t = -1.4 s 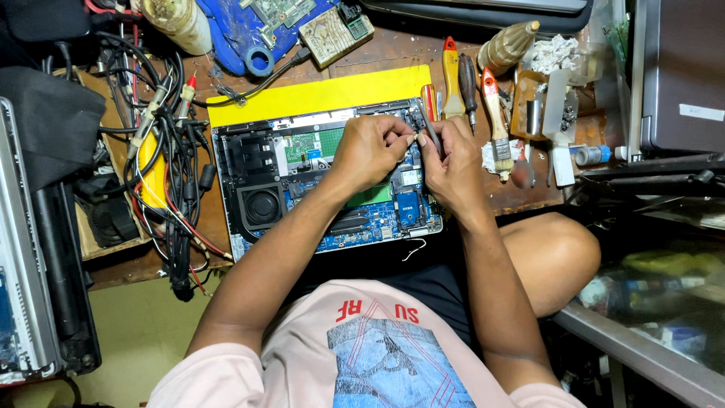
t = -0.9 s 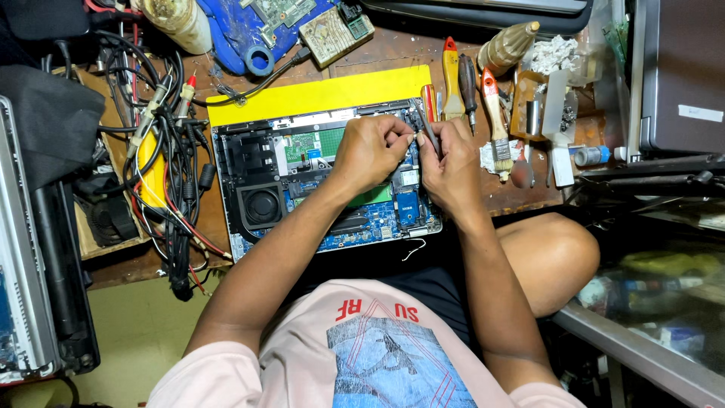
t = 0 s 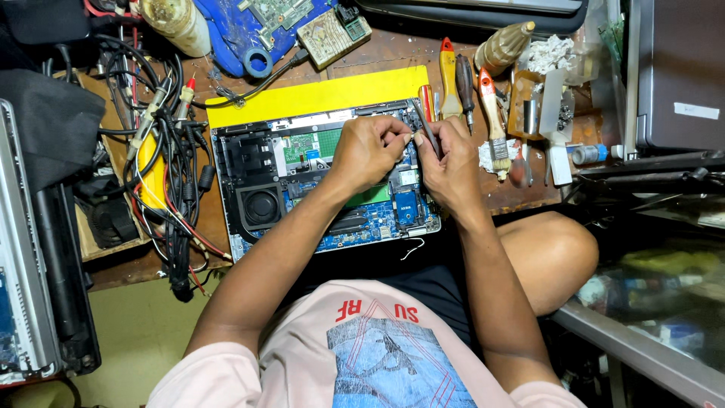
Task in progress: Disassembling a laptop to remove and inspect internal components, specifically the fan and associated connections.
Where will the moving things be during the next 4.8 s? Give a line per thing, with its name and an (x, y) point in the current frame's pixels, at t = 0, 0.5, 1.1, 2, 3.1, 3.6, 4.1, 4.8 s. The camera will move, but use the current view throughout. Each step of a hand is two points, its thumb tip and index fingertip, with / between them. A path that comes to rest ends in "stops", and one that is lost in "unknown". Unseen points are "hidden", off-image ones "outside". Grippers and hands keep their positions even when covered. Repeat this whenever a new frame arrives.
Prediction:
metal tweezers: (428, 133) (431, 133) (429, 134) (430, 135) (425, 153) stops
right hand: (420, 134)/(420, 135) (425, 131)/(420, 135) (423, 134)/(420, 137) (419, 133)/(416, 134) (428, 153)/(426, 149) (428, 152)/(426, 151) (426, 151)/(424, 151) (422, 149)/(422, 149)

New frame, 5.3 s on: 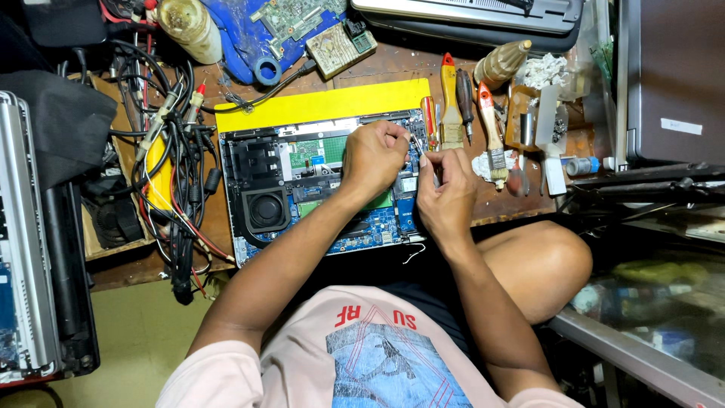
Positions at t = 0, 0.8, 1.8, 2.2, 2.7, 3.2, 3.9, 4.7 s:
metal tweezers: (424, 156) (426, 155) (449, 149) (450, 149) (460, 149) (454, 149) (448, 165) (448, 165)
left hand: (406, 140)/(409, 141) (402, 138)/(408, 138) (408, 140)/(409, 139) (408, 139)/(410, 135) (380, 177)/(383, 167) (341, 200)/(344, 197) (321, 201)/(320, 191) (270, 191)/(276, 177)
right hand: (429, 158)/(427, 158) (428, 156)/(428, 159) (452, 150)/(450, 151) (455, 151)/(454, 151) (462, 146)/(455, 148) (461, 148)/(467, 144) (416, 217)/(432, 220) (429, 213)/(434, 210)

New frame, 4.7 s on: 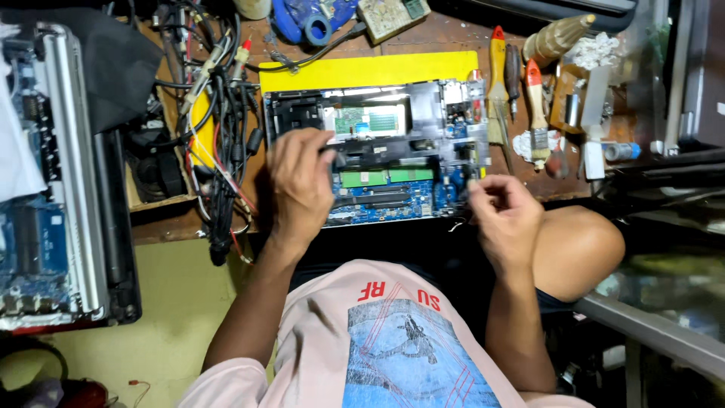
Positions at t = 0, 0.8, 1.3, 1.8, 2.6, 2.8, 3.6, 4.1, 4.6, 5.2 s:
black plastic inner laptop frame: (379, 145) outside outside outside stops
left hand: (325, 150)/(331, 137) (331, 148)/(337, 132) (316, 158)/(323, 146) (362, 169)/(362, 160) (407, 153)/(407, 155) (403, 146)/(407, 150) (418, 151)/(418, 152) (424, 202)/(422, 195) (428, 202)/(423, 192) (404, 182)/(405, 173)
right hand: (473, 186)/(479, 184) (602, 62)/(599, 55) outside (442, 146)/(442, 138) (431, 149)/(433, 149) (430, 152)/(431, 148) (442, 154)/(436, 154) (431, 160)/(426, 155) (433, 162)/(427, 155) (421, 147)/(420, 154)

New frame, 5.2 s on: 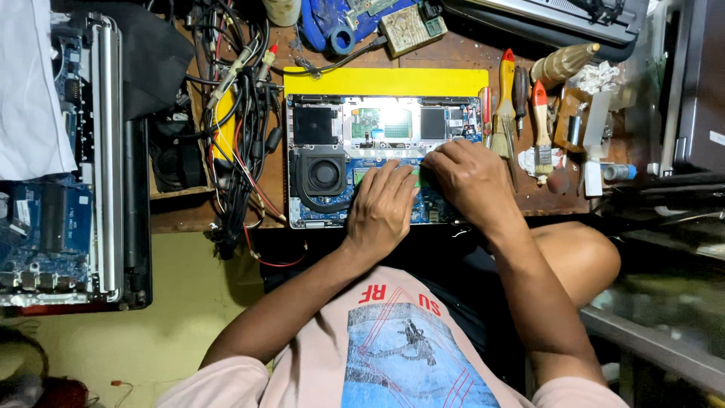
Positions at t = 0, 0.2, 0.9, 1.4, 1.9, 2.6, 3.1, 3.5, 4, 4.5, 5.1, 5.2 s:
left hand: (415, 188)/(416, 180) (415, 189)/(415, 180) (417, 187)/(415, 179) (416, 188)/(415, 179) (416, 189)/(414, 179) (427, 180)/(426, 170) (421, 180)/(426, 161) stops
right hand: (432, 157)/(431, 163) (433, 159)/(429, 158) (432, 158)/(427, 162) (424, 156)/(425, 156) (424, 147)/(431, 148) (454, 153)/(456, 149) (448, 160)/(445, 157) (449, 162)/(446, 158) (438, 160)/(438, 160) (438, 159)/(437, 162) (451, 161)/(449, 159) (450, 162)/(449, 156)

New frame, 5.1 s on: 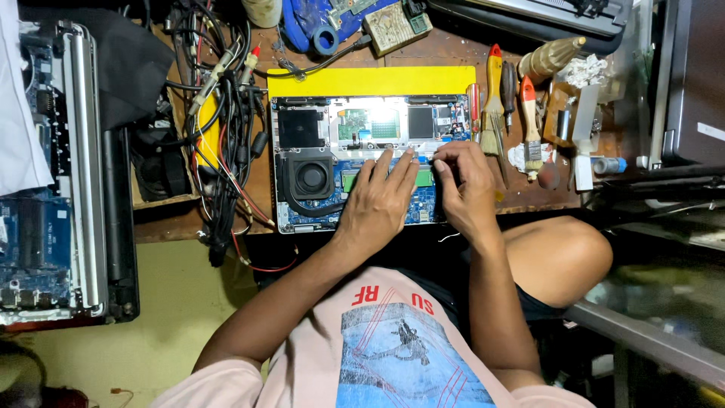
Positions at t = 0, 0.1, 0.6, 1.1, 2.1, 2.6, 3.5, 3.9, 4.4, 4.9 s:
red-handled screwdriver: (475, 112) (475, 112) (475, 112) (475, 112) (475, 112) (475, 112) (595, 106) (626, 214) (603, 223) (579, 198)
left hand: (411, 184)/(418, 163) (412, 184)/(418, 163) (412, 185)/(413, 160) (412, 186)/(411, 160) (337, 163)/(346, 148) (342, 165)/(346, 155) stops
right hand: (438, 160)/(436, 158) (437, 161)/(435, 155) (424, 151)/(421, 140) (431, 153)/(428, 142) (526, 144)/(512, 146) (513, 156)/(502, 162) (554, 160)/(547, 149) (697, 227)/(630, 203) (654, 234)/(592, 228) (619, 205)/(594, 190)

